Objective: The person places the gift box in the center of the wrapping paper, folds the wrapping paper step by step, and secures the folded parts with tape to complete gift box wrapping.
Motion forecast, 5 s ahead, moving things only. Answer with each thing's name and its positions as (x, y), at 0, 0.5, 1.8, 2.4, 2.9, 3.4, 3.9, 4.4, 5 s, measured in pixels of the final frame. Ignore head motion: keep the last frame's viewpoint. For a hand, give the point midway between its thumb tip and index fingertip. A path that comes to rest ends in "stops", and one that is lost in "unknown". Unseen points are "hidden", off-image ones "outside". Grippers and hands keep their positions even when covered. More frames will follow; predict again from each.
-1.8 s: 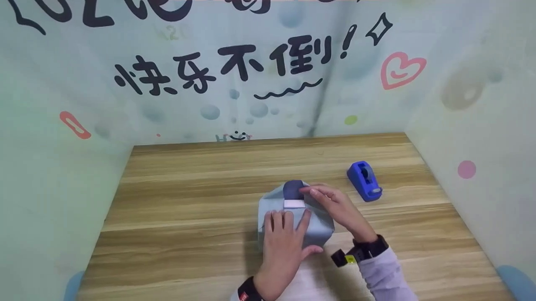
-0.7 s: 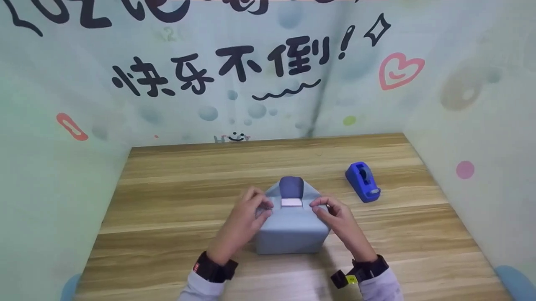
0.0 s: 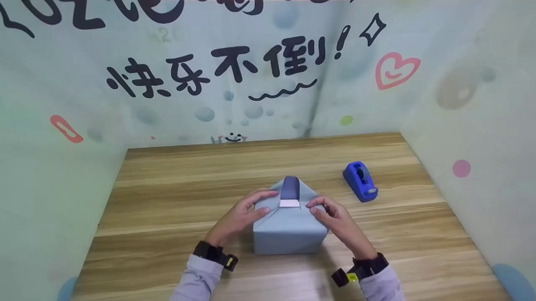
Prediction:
left hand: (272, 195) (271, 189) (265, 204) (275, 200) (274, 202) (272, 205) (273, 220) (272, 223) (271, 225)
right hand: (308, 201) (310, 199) (311, 196) (306, 200) (307, 201) (307, 202) (309, 206) (309, 212) (304, 221)

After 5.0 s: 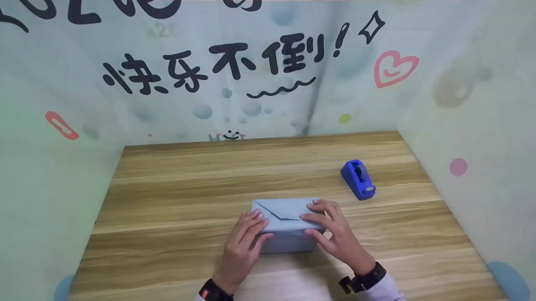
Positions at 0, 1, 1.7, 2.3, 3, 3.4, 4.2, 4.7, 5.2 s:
piece of clear tape: hidden hidden hidden hidden hidden (373, 191) (374, 191) (377, 193) (322, 189)
right hand: (302, 219) (315, 218) (367, 180) (365, 180) (375, 175) (375, 183) (373, 185) (376, 185) (326, 173)

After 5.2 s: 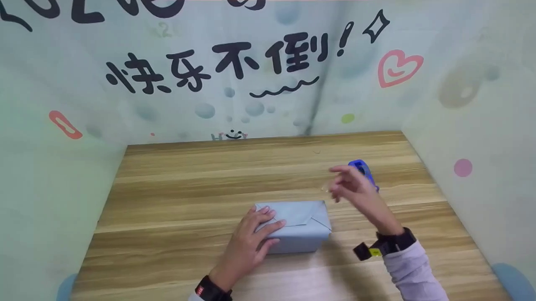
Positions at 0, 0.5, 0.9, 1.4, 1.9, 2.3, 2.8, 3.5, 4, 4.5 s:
gift box in light blue wrapping paper: (291, 227) (291, 227) (291, 227) (290, 226) (291, 227) (292, 227) (290, 226) (293, 225) (286, 217) (284, 208)
piece of clear tape: (326, 189) (289, 220) (290, 224) (288, 225) (289, 227) (291, 227) (289, 226) hidden hidden hidden
left hand: (280, 225) (280, 223) (285, 222) (284, 226) (287, 228) (287, 228) (284, 226) (273, 209) (260, 212) (262, 219)
right hand: (330, 173) (285, 203) (282, 204) (281, 206) (280, 206) (287, 200) (288, 205) (285, 221) (286, 208) (308, 184)

